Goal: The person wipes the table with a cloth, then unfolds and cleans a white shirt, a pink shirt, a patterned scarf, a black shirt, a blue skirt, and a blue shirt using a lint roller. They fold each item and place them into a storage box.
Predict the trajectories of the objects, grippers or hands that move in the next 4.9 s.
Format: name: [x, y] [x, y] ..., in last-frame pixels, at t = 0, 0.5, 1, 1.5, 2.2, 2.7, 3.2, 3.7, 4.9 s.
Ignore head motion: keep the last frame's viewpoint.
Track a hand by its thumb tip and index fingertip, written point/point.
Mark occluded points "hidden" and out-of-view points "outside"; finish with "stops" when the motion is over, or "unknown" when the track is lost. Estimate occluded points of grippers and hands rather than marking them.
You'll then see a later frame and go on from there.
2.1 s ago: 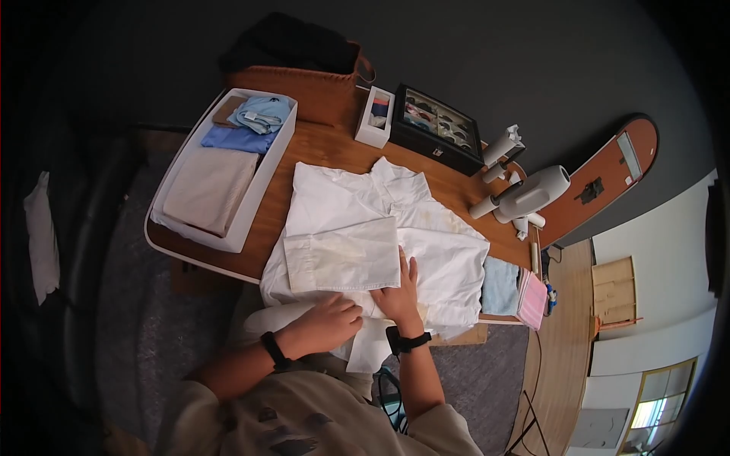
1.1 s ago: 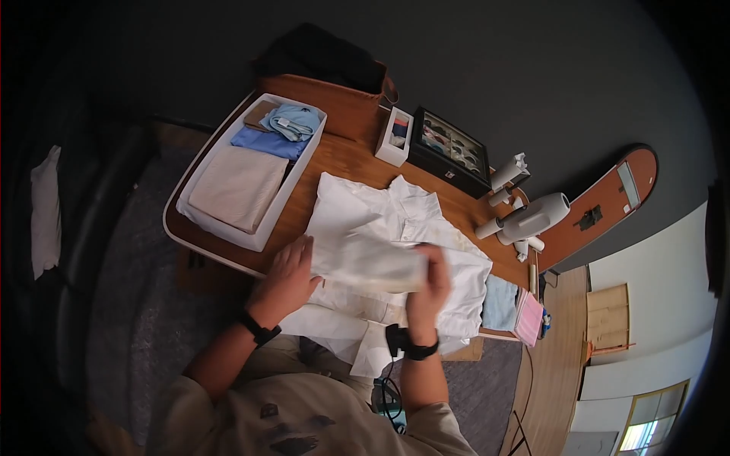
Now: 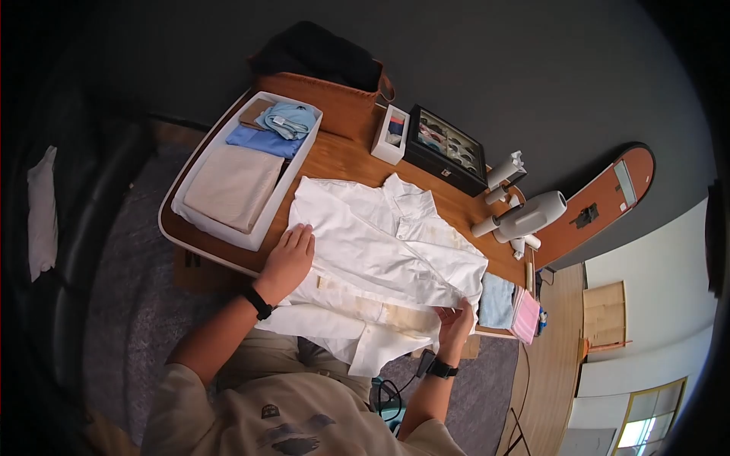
stained white shirt: [382, 271] [383, 271] [383, 273] [384, 280] [385, 280] [389, 287] [396, 292] [391, 293] [388, 294]
left hand: [307, 254]/[312, 235] [310, 267]/[318, 248] [275, 329]/[283, 306] [288, 340]/[294, 325] [267, 336]/[268, 325] [257, 340]/[264, 335] [294, 372]/[307, 367] [277, 384]/[302, 380] [354, 409]/[345, 391]
right hand: [462, 301]/[459, 297] [468, 315]/[468, 314] [412, 354]/[417, 347] [368, 377]/[377, 354] [336, 358]/[339, 354] [367, 389]/[369, 385] [367, 411]/[372, 407] [383, 417]/[383, 413] [402, 376]/[397, 378]

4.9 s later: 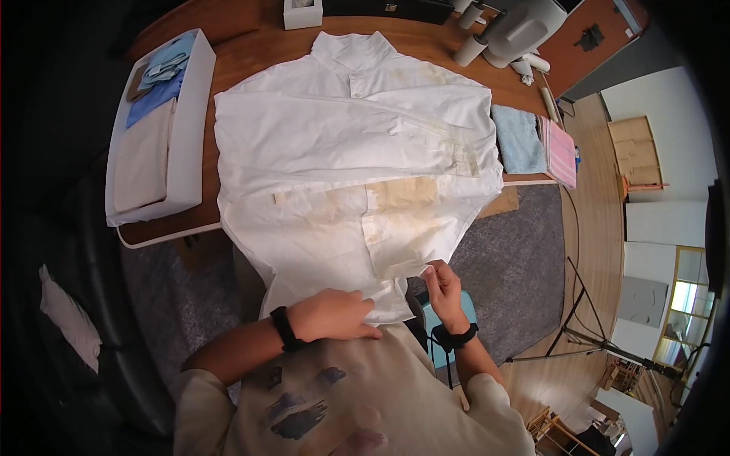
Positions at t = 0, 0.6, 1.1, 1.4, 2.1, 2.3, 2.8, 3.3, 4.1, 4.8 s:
left hand: [375, 334]/[362, 311] [354, 273]/[360, 268] [364, 274]/[356, 265] [356, 269]/[361, 255] [376, 271]/[386, 263] [375, 276]/[386, 268] [374, 294]/[397, 281] [356, 314]/[381, 313] [322, 322]/[317, 301] [274, 333]/[285, 325]
right hand: [427, 267]/[424, 271] [414, 270]/[413, 267] [388, 288]/[394, 260] [405, 278]/[404, 260] [419, 278]/[413, 263] [441, 277]/[433, 268] [478, 270]/[475, 262] [514, 272]/[510, 267] [493, 278]/[489, 273] [460, 282]/[453, 270]

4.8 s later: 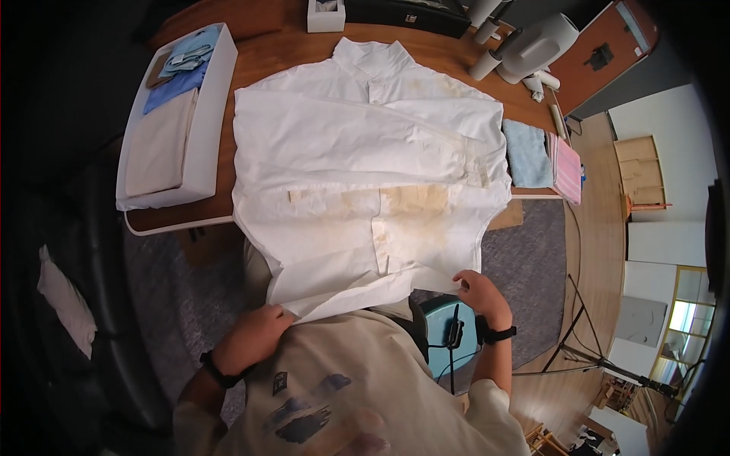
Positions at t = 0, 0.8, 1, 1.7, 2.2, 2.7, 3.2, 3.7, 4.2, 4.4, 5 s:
left hand: [279, 330]/[291, 322] [300, 350]/[311, 342] [309, 318]/[317, 310] [358, 311]/[377, 308] [369, 325]/[374, 312] [370, 311]/[374, 305] [376, 304]/[381, 297] [374, 309]/[379, 304] [373, 310]/[379, 306] [374, 304]/[381, 298] [374, 303]/[381, 295]
right hand: [465, 290]/[459, 278] [402, 301]/[399, 266] [398, 301]/[392, 287] [388, 319]/[385, 305] [396, 304]/[389, 292] [396, 297]/[393, 288] [394, 302]/[387, 285] [400, 267]/[394, 243] [395, 269]/[395, 259] [396, 289]/[393, 282] [400, 300]/[391, 293]

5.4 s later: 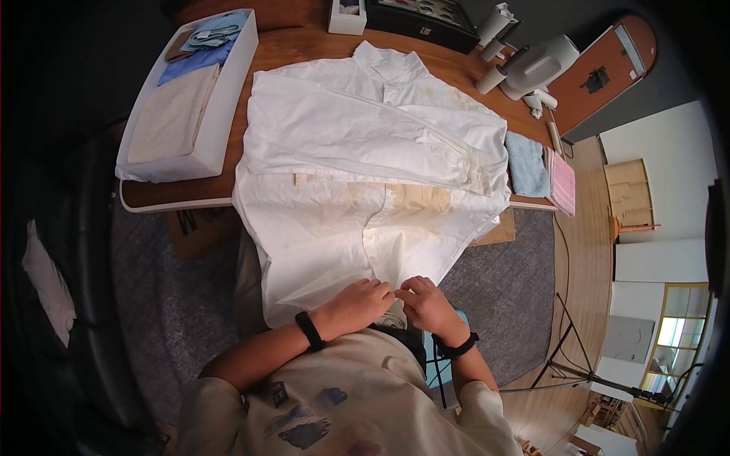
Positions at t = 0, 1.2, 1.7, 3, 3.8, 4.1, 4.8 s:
left hand: [381, 305]/[386, 298] [361, 294]/[372, 279] [300, 326]/[304, 317] [341, 315]/[345, 310] [376, 325]/[382, 318] [327, 301]/[334, 292] [344, 326]/[347, 320]
right hand: [405, 306]/[397, 293] [516, 264]/[516, 256] [511, 260]/[511, 251] [395, 275]/[394, 250] [405, 288]/[409, 281] [406, 295]/[409, 284] [381, 326]/[384, 315]

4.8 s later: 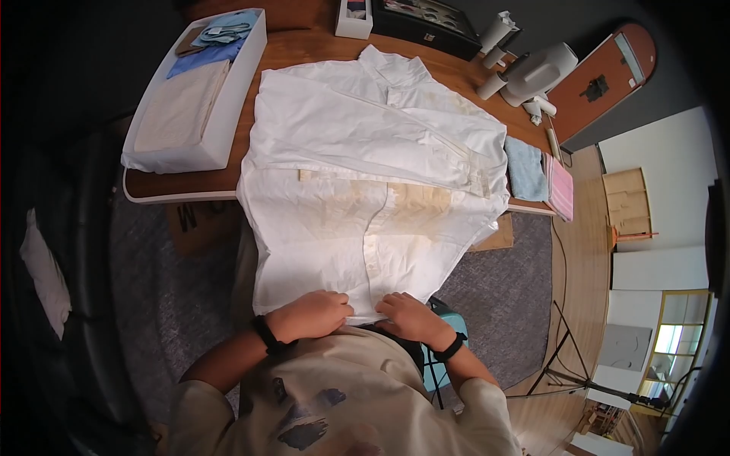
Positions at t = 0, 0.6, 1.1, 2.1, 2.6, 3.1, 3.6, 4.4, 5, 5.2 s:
stained white shirt: [368, 182] [366, 181] [371, 178] [373, 180] [376, 190] [378, 196] [381, 187] [395, 141] [404, 139] [408, 145]
left hand: [343, 323]/[346, 318] [376, 302]/[383, 276] [388, 278]/[388, 274] [394, 291]/[396, 283] [393, 311]/[396, 305] [396, 319]/[400, 309] [406, 319]/[406, 311] [392, 219]/[387, 211] [393, 142]/[388, 136] [373, 51]/[367, 45]
right hand: [380, 324]/[383, 313] [385, 289]/[384, 277] [402, 285]/[411, 266] [410, 287]/[405, 277] [411, 311]/[410, 294] [407, 328]/[410, 300] [445, 315]/[437, 291] [527, 211]/[526, 203] [549, 164]/[546, 151] [519, 104]/[518, 93]

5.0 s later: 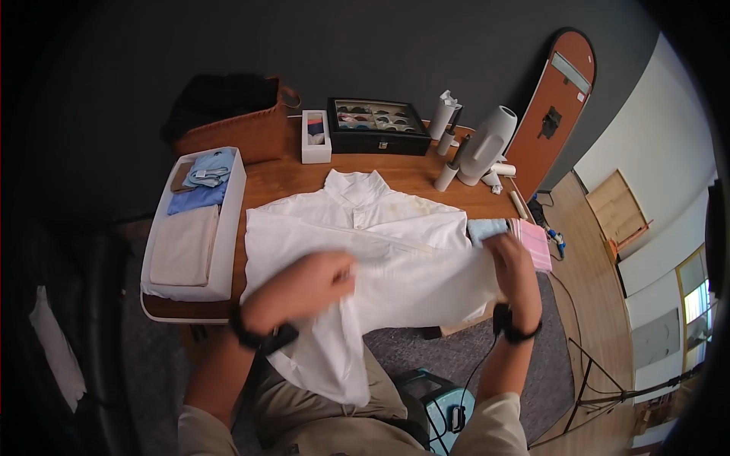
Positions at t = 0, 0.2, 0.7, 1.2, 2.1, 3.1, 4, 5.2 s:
stained white shirt: [359, 274] [372, 267] [360, 260] [359, 263] [354, 261] [350, 257] [350, 260] [351, 274]
left hand: [349, 281]/[346, 275] [327, 194]/[322, 187] [318, 341]/[312, 303] [261, 294]/[257, 287] [262, 255]/[254, 236] [264, 297]/[259, 262] [252, 336]/[245, 307] [255, 358]/[249, 358]
right hand: [493, 250]/[487, 240] [463, 196]/[462, 186] [469, 243]/[475, 235] [460, 249]/[461, 242] [451, 223]/[455, 219] [463, 236]/[463, 225] [460, 291]/[462, 278] [490, 303]/[483, 302]

